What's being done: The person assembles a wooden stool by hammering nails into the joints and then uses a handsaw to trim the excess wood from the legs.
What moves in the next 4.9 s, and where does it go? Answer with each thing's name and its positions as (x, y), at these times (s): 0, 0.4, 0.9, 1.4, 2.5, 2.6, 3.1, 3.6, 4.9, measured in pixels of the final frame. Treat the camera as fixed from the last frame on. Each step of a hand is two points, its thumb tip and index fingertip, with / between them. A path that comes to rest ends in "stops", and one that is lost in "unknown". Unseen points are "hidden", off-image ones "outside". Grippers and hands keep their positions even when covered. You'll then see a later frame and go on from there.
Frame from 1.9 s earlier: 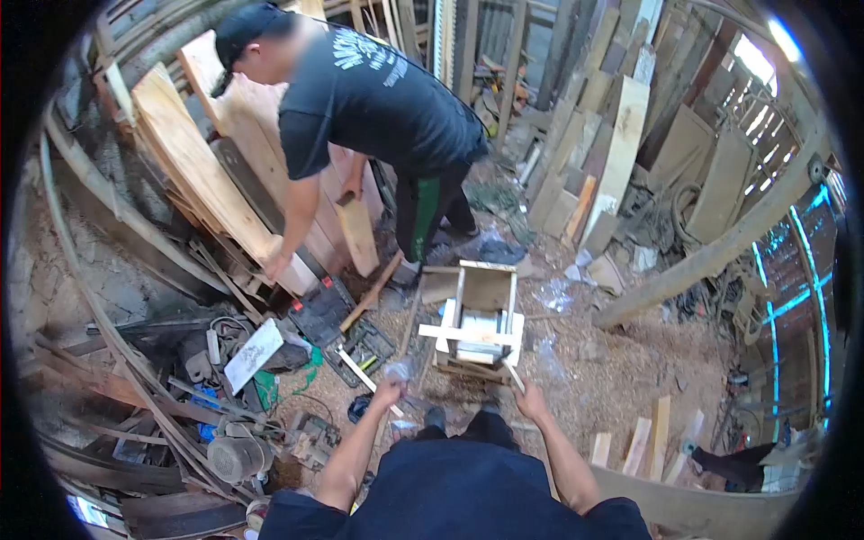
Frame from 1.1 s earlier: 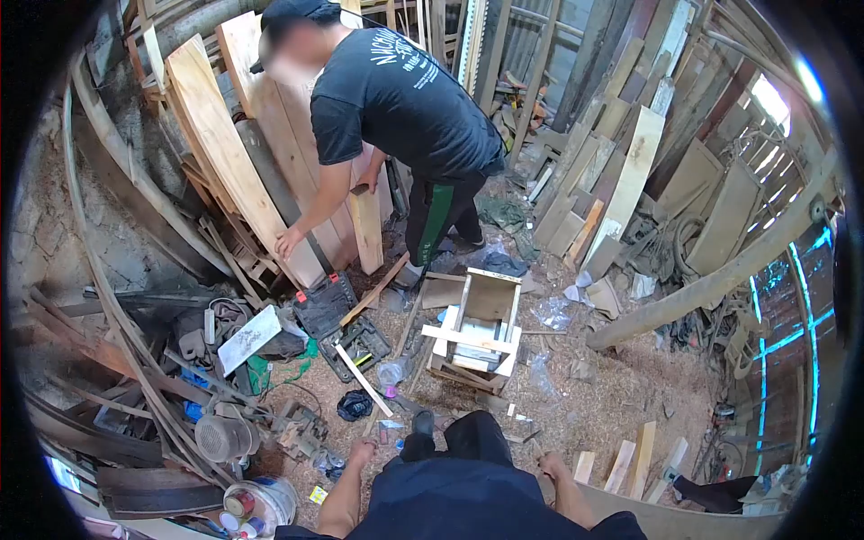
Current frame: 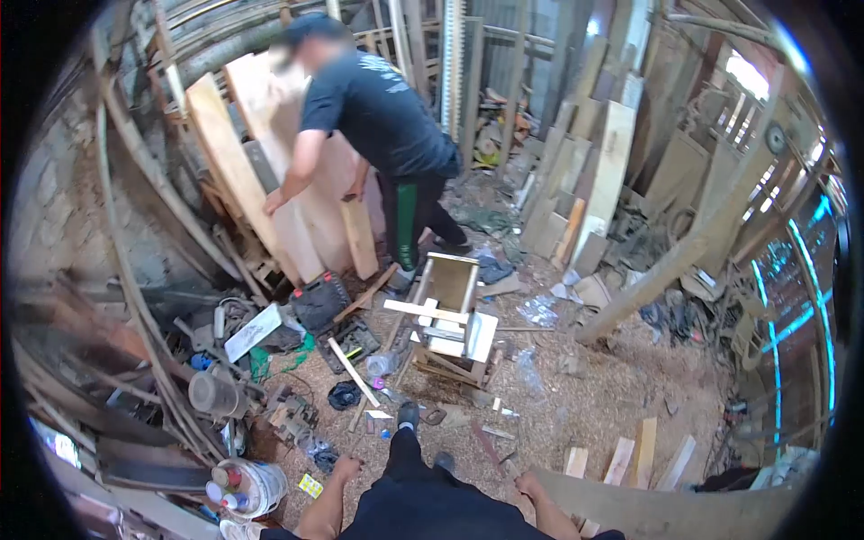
wooden-handled hammer: hidden (509, 451) (492, 425) (451, 371) (441, 324) (441, 324) (435, 322) (433, 321) (413, 299)
left hand: (358, 461)/(362, 461) (368, 438)/(370, 441) (362, 386)/(365, 389) (373, 323)/(375, 319) (396, 310)/(401, 300) stops
right hand: (515, 479)/(517, 483) (511, 463)/(514, 465) (493, 436)/(497, 442) (445, 380)/(452, 381) (439, 338)/(446, 338) (438, 338)/(445, 339) (429, 338)/(436, 337) (428, 335)/(435, 336) (408, 313)/(415, 316)

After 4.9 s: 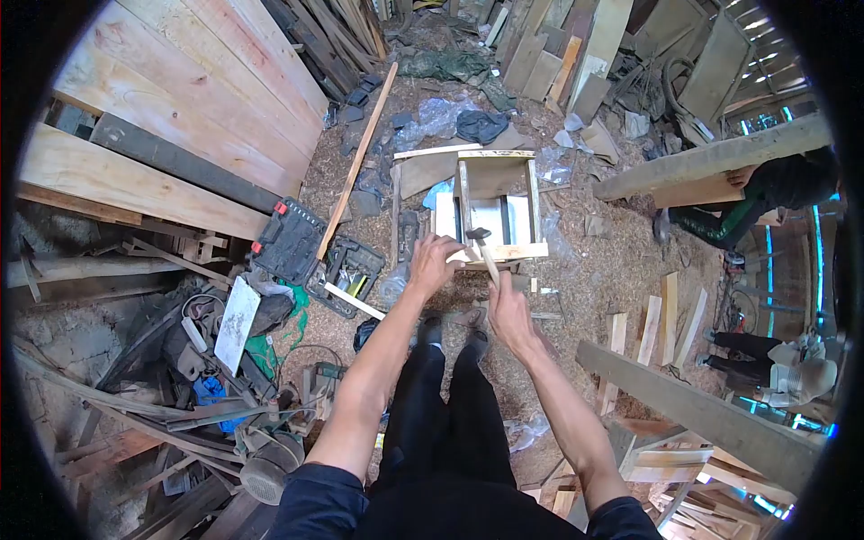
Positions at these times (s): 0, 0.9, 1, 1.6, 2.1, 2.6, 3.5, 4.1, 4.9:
right hand: (492, 286)/(500, 284) (500, 294)/(509, 292) (496, 291)/(504, 289) (495, 290)/(503, 290) (495, 291)/(503, 288) (494, 293)/(502, 289) (488, 292)/(492, 294) (485, 291)/(482, 301) (490, 296)/(498, 294)

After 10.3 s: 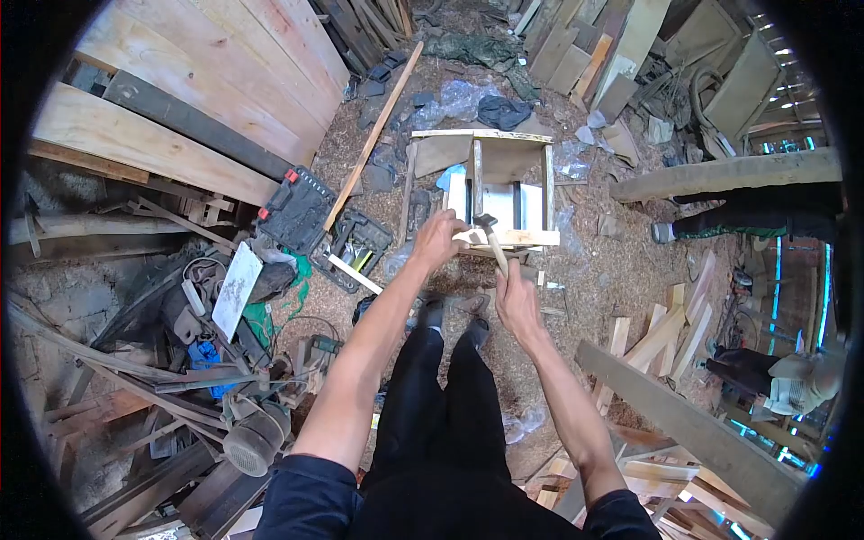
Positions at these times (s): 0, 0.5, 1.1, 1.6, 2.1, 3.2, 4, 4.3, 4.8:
wooden-handled hammer: (495, 247) (480, 266) (475, 262) (490, 250) (491, 252) (495, 251) (493, 253) (491, 249) (503, 247)

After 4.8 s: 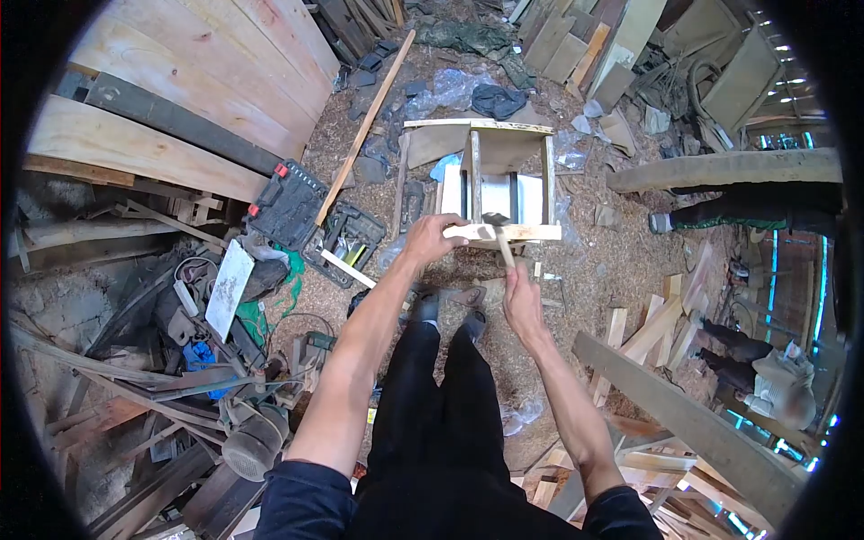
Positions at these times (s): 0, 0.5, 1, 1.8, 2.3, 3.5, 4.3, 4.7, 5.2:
wooden-handled hammer: (504, 244) (487, 249) (492, 248) (496, 247) (501, 241) (509, 242) (571, 234) (562, 245) (562, 246)
small wooden stool frame: (512, 181) (510, 183) (510, 184) (510, 183) (510, 181) (508, 183) (494, 198) (492, 209) (502, 210)
left hand: (462, 243)/(462, 225) (462, 245)/(462, 227) (460, 243)/(461, 226) (460, 244)/(460, 225) (462, 242)/(461, 222) (466, 243)/(463, 223) (459, 253)/(464, 244) (457, 270)/(462, 255) (458, 267)/(464, 255)
right hand: (508, 271)/(509, 274) (499, 271)/(503, 275) (503, 270)/(508, 277) (511, 264)/(515, 268) (504, 265)/(511, 271) (516, 264)/(519, 268) (555, 252)/(559, 246) (549, 269)/(554, 260) (549, 268)/(553, 261)

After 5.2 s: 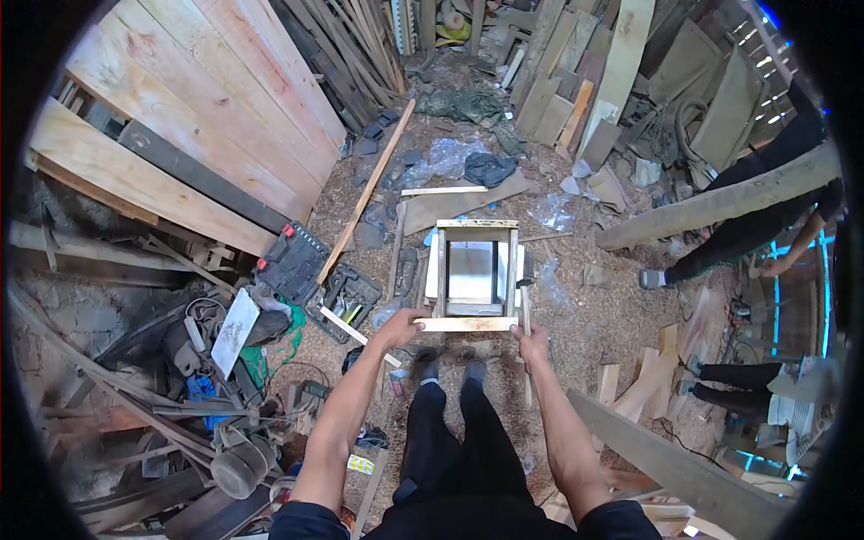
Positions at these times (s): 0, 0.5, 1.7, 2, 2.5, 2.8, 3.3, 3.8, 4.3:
wooden-handled hammer: (525, 308) (529, 296) (543, 291) (554, 338) (518, 344) (508, 375) (493, 383) (421, 383) (430, 379)
small wooden stool frame: (477, 275) (480, 265) (483, 242) stops
left hand: (424, 327)/(431, 317) (431, 321)/(433, 299) (433, 297)/(437, 275) (388, 366)/(387, 354) (394, 450)/(392, 445) (441, 490)/(439, 483) (442, 464)/(442, 461) (417, 412)/(414, 409) (425, 394)/(421, 387)
right hand: (512, 328)/(517, 322) (514, 315)/(520, 311) (535, 305)/(539, 300) (548, 356)/(554, 353) (531, 361)/(534, 358) (524, 393)/(529, 381) (500, 389)/(506, 383) (430, 385)/(428, 382) (455, 364)/(449, 352)

